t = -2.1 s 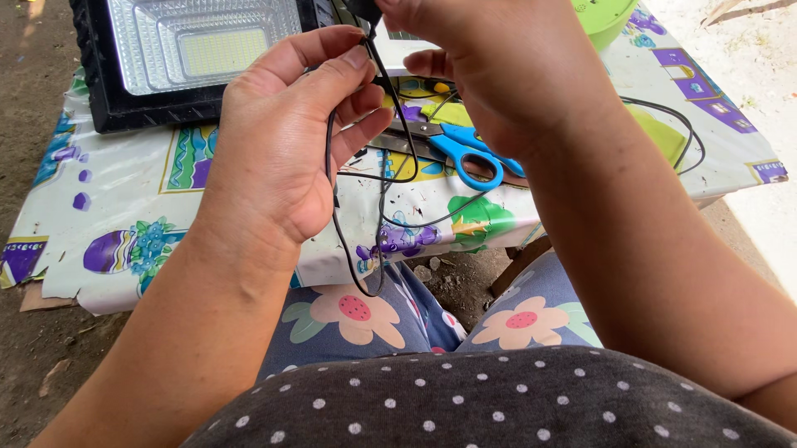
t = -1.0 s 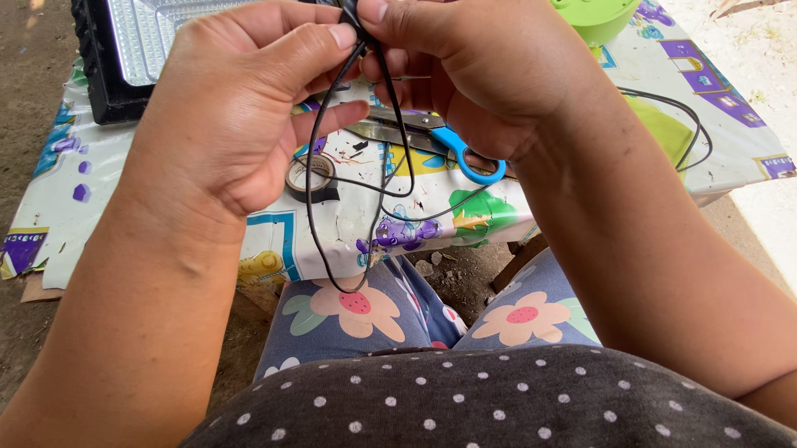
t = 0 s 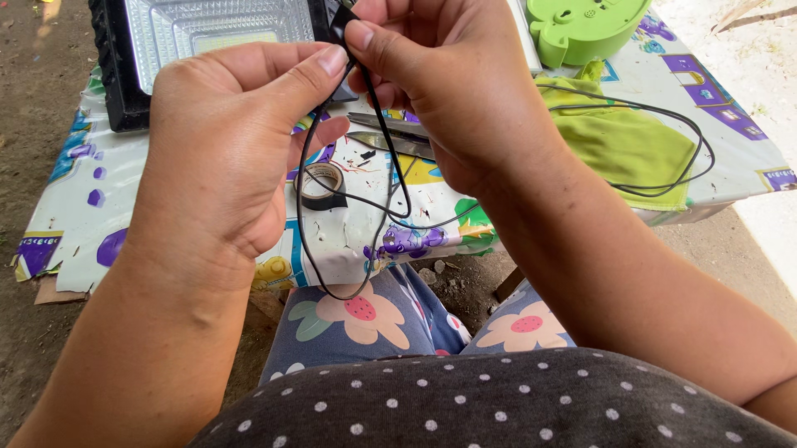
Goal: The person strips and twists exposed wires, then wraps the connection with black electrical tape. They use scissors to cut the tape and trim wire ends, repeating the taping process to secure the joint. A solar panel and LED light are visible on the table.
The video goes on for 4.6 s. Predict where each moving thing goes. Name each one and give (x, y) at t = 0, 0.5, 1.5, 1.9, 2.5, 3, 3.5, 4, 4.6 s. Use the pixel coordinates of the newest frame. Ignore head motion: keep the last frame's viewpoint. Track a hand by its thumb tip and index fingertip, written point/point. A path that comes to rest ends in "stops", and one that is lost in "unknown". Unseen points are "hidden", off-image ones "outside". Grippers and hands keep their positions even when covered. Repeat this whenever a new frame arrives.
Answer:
thin black cable: (371, 93) (353, 108) (309, 137) (310, 117) (364, 118) (374, 152) (377, 133) (347, 118) (345, 123)
left hand: (329, 54)/(341, 61) (315, 55)/(330, 61) (298, 53)/(319, 64) (218, 21)/(233, 50) (321, 54)/(323, 66) (324, 62)/(329, 77) (344, 93)/(343, 63) (322, 96)/(332, 67) (318, 87)/(301, 47)
right hand: (350, 34)/(354, 31) (346, 44)/(349, 51) (329, 57)/(335, 58) (350, 63)/(355, 66) (346, 70)/(345, 72) (342, 65)/(358, 81) (354, 51)/(358, 63) (337, 57)/(341, 55) (343, 76)/(345, 72)

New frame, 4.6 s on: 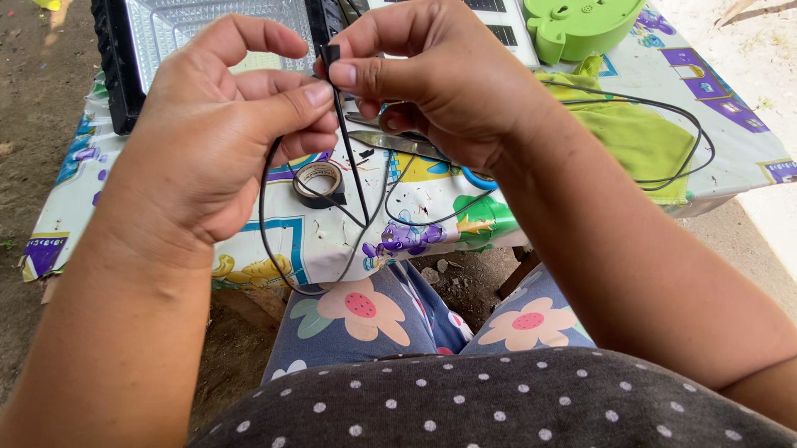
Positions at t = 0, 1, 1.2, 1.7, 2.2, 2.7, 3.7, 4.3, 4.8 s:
thin black cable: (342, 124) (345, 140) (351, 146) (344, 133) (346, 136) (335, 138) (319, 155) (312, 162) (323, 155)
blue-handled scissors: (461, 167) (461, 167) (461, 167) (461, 167) (461, 167) (461, 167) (444, 138) (476, 149) (444, 188)
left hand: (314, 89)/(298, 50) (319, 105)/(286, 56) (327, 113)/(295, 60) (322, 87)/(279, 38) (323, 107)/(297, 53) (321, 97)/(327, 103) (312, 122)/(318, 112) (309, 120)/(316, 120) (308, 110)/(315, 110)
right hand: (339, 77)/(341, 73) (334, 87)/(337, 85) (331, 93)/(330, 97) (326, 60)/(321, 59) (343, 87)/(350, 90) (348, 77)/(338, 89) (483, 168)/(481, 134) (517, 176)/(519, 157) (499, 255)/(471, 209)

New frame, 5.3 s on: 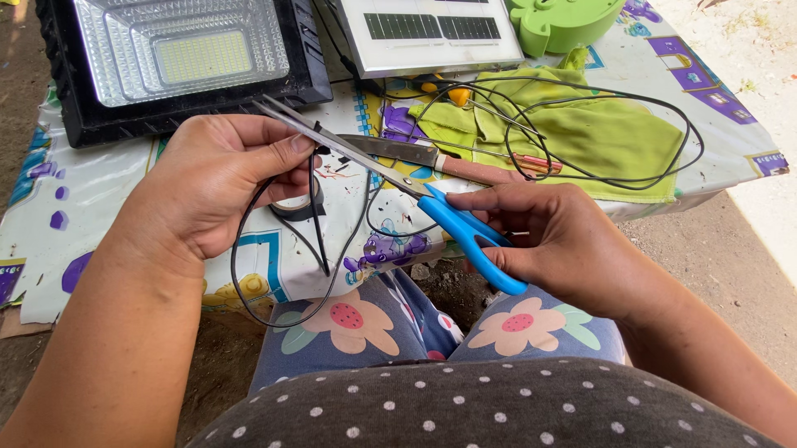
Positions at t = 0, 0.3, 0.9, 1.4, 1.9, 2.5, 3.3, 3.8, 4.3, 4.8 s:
thin black cable: (313, 187) (323, 187) (333, 198) (333, 194) (321, 164) (326, 173) (326, 179) (330, 185) (333, 188) (316, 168)
blue-handled scissors: (423, 197) (433, 200) (430, 207) (431, 196) (431, 139) (512, 147) stops
left hand: (305, 143)/(313, 146) (317, 147)/(325, 152) (335, 162)/(341, 167) (334, 154)/(342, 161) (288, 127)/(304, 94) (307, 142)/(309, 91) (319, 147)/(306, 91) (319, 151)/(297, 96) (323, 149)/(292, 88) (302, 129)/(271, 78)
right hand: (475, 260)/(444, 200) (485, 256)/(455, 213) (477, 271)/(453, 224) (471, 257)/(450, 212) (467, 145)/(466, 121) (326, 117)/(326, 129) (333, 122)/(345, 135) (346, 111)/(336, 112) (346, 146)/(353, 138) (337, 124)/(332, 117)

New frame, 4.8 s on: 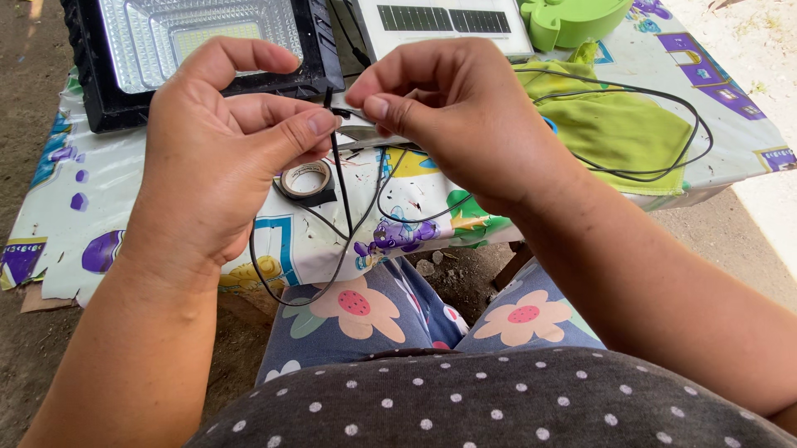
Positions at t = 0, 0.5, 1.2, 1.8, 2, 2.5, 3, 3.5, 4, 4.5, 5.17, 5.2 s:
thin black cable: (336, 152) (330, 153) (343, 164) (328, 170) (334, 175) (338, 175) (331, 176) (327, 165) (306, 116) (311, 107) (318, 150) (318, 154)
left hand: (324, 113)/(295, 62) (307, 109)/(307, 78) (345, 121)/(308, 55) (317, 133)/(300, 80) (326, 139)/(311, 85) (336, 145)/(303, 75) (314, 138)/(296, 80) (314, 132)/(274, 75) (310, 133)/(290, 78) (300, 120)/(298, 89) (310, 154)/(304, 138) (311, 158)/(307, 141)
right hand: (359, 107)/(354, 101) (363, 129)/(351, 106) (356, 115)/(366, 114) (359, 126)/(356, 116) (346, 142)/(348, 129) (339, 125)/(350, 132) (344, 139)/(341, 121) (337, 129)/(339, 119) (324, 130)/(325, 116) (325, 120)/(328, 109) (329, 153)/(328, 140) (329, 156)/(327, 143)

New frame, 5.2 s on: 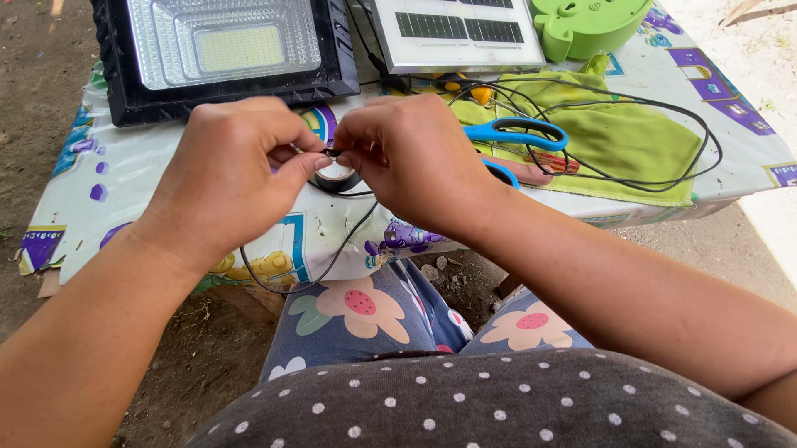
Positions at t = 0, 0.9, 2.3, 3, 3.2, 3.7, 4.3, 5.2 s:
thin black cable: (331, 153) (341, 191) (277, 192) stops
roll of black electrical tape: (335, 174) (334, 165) (329, 60) (302, 291) (305, 305) (291, 282) (279, 266) (272, 261)
left hand: (324, 157)/(320, 140) (322, 193)/(312, 181) (290, 97)/(256, 12) (319, 206)/(328, 246) (319, 225)/(335, 261) (278, 210)/(312, 231) (262, 200)/(285, 178) (255, 185)/(267, 176)
right hand: (341, 155)/(340, 143) (351, 168)/(347, 165) (359, 54)/(355, 34) (326, 184)/(280, 78) (311, 167)/(295, 68) (288, 146)/(256, 49) (271, 148)/(257, 68) (276, 150)/(261, 58)

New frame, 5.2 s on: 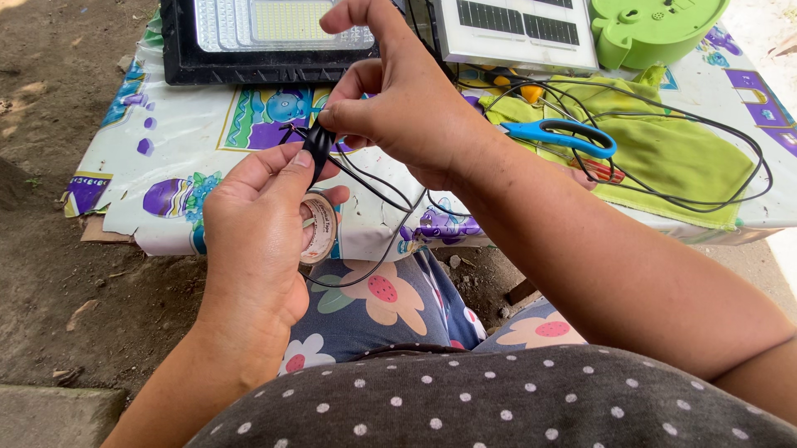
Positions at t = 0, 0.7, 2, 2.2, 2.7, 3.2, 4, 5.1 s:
thin black cable: (341, 159) (341, 159) (359, 173) (363, 173) (372, 178) (375, 180) (382, 190) (369, 171)
roll of black electrical tape: (314, 229) (318, 231) (336, 227) (334, 225) (338, 221) hidden hidden (342, 220)
left hand: (305, 154)/(315, 147) (310, 157)/(319, 147) (350, 177)/(351, 182) (341, 170)/(342, 173) (350, 171)/(356, 164) (357, 170)/(359, 171) (366, 174)/(367, 172) (355, 162)/(338, 159)
right hand: (329, 122)/(327, 29) (324, 111)/(316, 9) (346, 156)/(338, 108) (348, 131)/(351, 125) (357, 151)/(355, 147) (360, 157)/(371, 157) (368, 155)/(371, 169) (376, 156)/(373, 156)

